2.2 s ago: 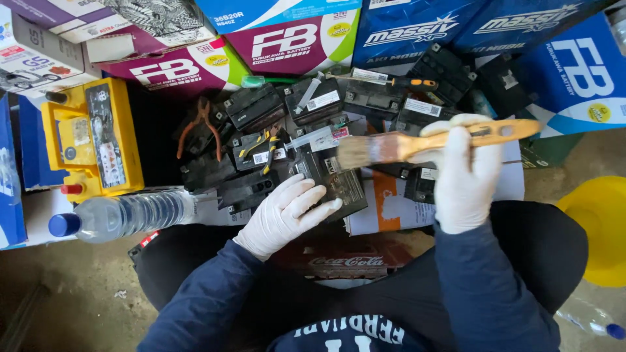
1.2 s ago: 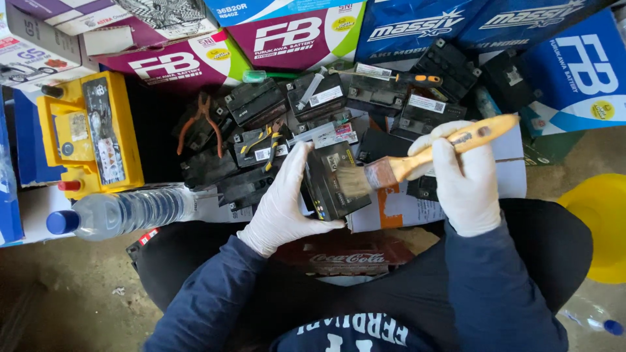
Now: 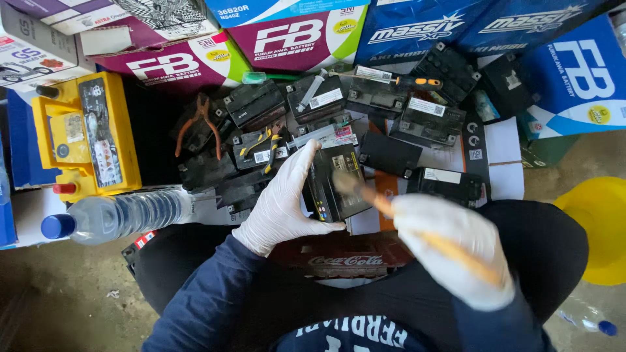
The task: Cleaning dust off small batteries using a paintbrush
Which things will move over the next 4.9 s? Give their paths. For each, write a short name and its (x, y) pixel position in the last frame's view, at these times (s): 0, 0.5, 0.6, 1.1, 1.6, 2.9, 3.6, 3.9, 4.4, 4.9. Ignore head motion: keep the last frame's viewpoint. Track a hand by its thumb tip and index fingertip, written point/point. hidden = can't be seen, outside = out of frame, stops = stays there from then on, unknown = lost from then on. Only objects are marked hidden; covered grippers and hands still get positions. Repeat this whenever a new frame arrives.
wooden-handled paintbrush: (411, 221) (381, 213) (382, 222) (363, 213) (340, 235) (337, 235) (362, 222) (369, 273) (358, 274) (352, 254)
small black battery with white and yellow label: (336, 183) (339, 184) (338, 184) (330, 184) (319, 187) stops
left hand: (341, 229)/(313, 144) (345, 230)/(318, 144) (342, 227)/(317, 143) (333, 229)/(306, 144) (317, 227)/(288, 146) (321, 228)/(290, 147) stops
right hand: (400, 233)/(401, 216) (379, 235)/(374, 222) (379, 242)/(374, 230) (375, 237)/(355, 216) (350, 250)/(329, 238) (350, 254)/(329, 239) (375, 243)/(356, 221) (388, 296)/(361, 271) (369, 298)/(349, 279) (372, 271)/(346, 256)

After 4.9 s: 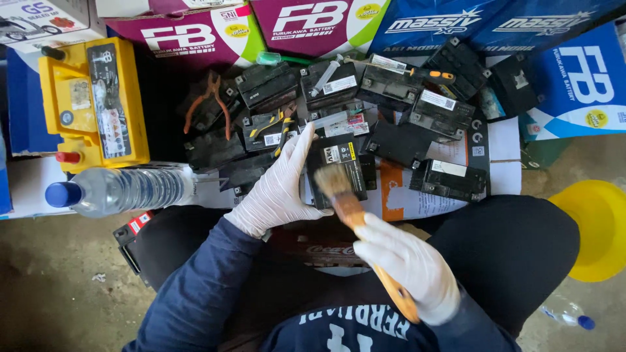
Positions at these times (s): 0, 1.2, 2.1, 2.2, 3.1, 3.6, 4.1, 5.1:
wooden-handled paintbrush: (366, 239) (417, 161) (408, 137) (389, 152) (382, 164) (382, 163) (401, 134) (430, 127)
right hand: (384, 256)/(360, 240) (420, 152)/(415, 149) (409, 124)/(403, 120) (387, 140)/(385, 133) (379, 155)/(376, 150) (383, 151)/(378, 149) (399, 124)/(397, 118) (434, 120)/(427, 117)

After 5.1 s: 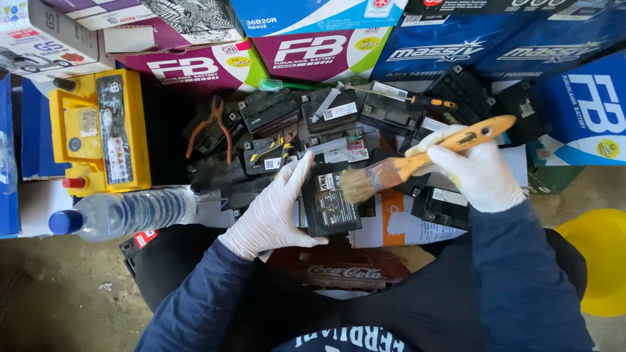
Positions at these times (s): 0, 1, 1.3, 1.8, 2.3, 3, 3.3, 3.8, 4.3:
wooden-handled paintbrush: (424, 158) (416, 149) (413, 174) (376, 200) (380, 190) (418, 163) (426, 150) (426, 151) (457, 152)
left hand: (325, 244)/(309, 151) (325, 250)/(311, 150) (324, 250)/(310, 147) (329, 239)/(301, 151) (323, 248)/(297, 151) (325, 244)/(303, 149) (323, 250)/(307, 150) (342, 245)/(323, 150) (350, 237)/(354, 143)
right hand: (429, 152)/(421, 148) (421, 137)/(416, 132) (408, 167)/(404, 158) (375, 194)/(365, 195) (377, 191)/(366, 183) (421, 161)/(410, 158) (430, 143)/(424, 136) (429, 145)/(422, 139) (460, 144)/(454, 134)

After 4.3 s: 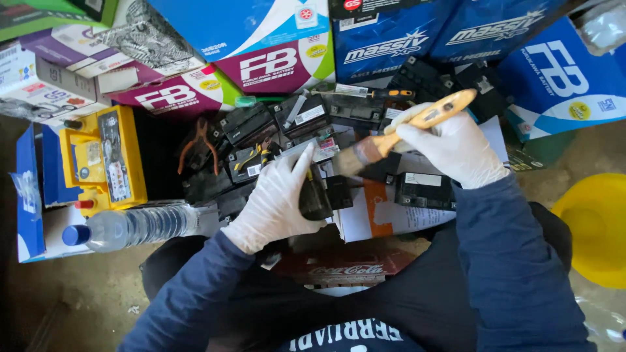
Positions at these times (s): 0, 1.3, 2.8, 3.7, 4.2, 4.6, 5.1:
wooden-handled paintbrush: (403, 132) (387, 130) (366, 182) (360, 189) (370, 145) (368, 158) (348, 170)
left hand: (324, 226)/(313, 138) (315, 230)/(284, 151) (317, 229)/(289, 150) (317, 236)/(285, 151) (315, 233)/(282, 151) (315, 233)/(283, 151) (314, 232)/(278, 150)
right hand: (403, 124)/(398, 116) (390, 127)/(384, 120) (368, 181)/(358, 178) (362, 194)/(348, 187) (371, 145)/(367, 140) (369, 160)/(359, 152) (344, 174)/(336, 164)

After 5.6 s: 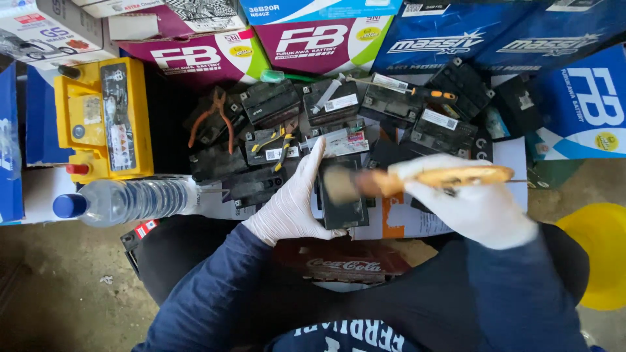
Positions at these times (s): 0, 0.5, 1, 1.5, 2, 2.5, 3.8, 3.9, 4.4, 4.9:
wooden-handled paintbrush: (413, 181) (420, 198) (420, 198) (424, 200) (383, 259) (370, 239) (365, 249) (372, 276) (363, 250) (375, 282)
right hand: (411, 188)/(396, 171) (423, 204)/(404, 197) (420, 204)/(402, 195) (421, 206)/(404, 191) (409, 283)/(388, 245) (380, 262)/(362, 244) (382, 276)/(355, 249) (385, 314)/(362, 279) (382, 281)/(355, 254) (388, 312)/(362, 286)

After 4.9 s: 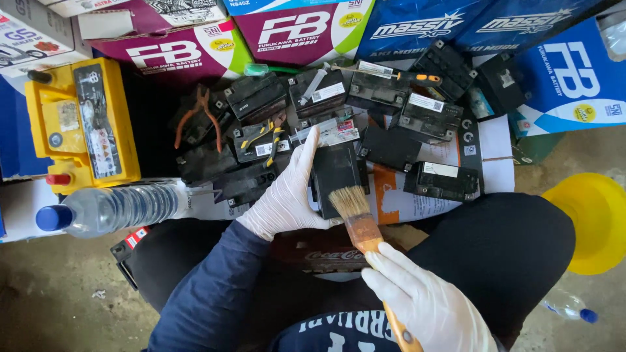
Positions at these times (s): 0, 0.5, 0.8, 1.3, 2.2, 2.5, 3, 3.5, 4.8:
wooden-handled paintbrush: (378, 266) (375, 253) (367, 219) (389, 269) (410, 244) (406, 245) (392, 230) (370, 196) (379, 220)
right hand: (392, 295)/(365, 272) (393, 279)/(362, 254) (386, 240)/(357, 217) (387, 296)/(380, 262) (411, 244)/(402, 241) (407, 243)/(400, 242) (389, 229)/(386, 219) (370, 198)/(364, 187) (375, 230)/(374, 215)

